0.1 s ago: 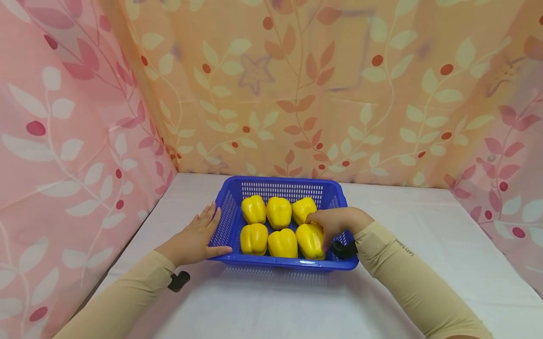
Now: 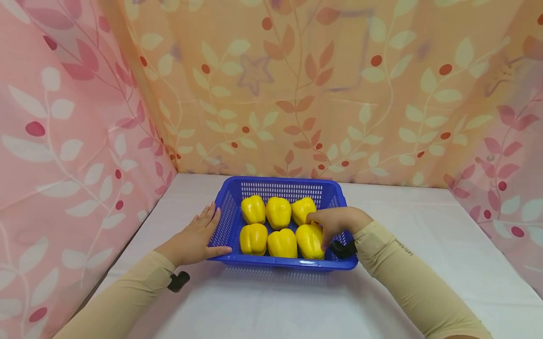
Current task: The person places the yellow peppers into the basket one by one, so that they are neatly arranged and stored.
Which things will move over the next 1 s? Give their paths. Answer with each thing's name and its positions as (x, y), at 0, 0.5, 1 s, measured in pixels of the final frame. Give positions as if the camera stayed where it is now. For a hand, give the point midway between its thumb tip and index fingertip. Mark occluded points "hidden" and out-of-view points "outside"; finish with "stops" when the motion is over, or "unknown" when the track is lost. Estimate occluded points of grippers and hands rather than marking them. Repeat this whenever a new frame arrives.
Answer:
right hand: (311, 240) (314, 238) (315, 228)

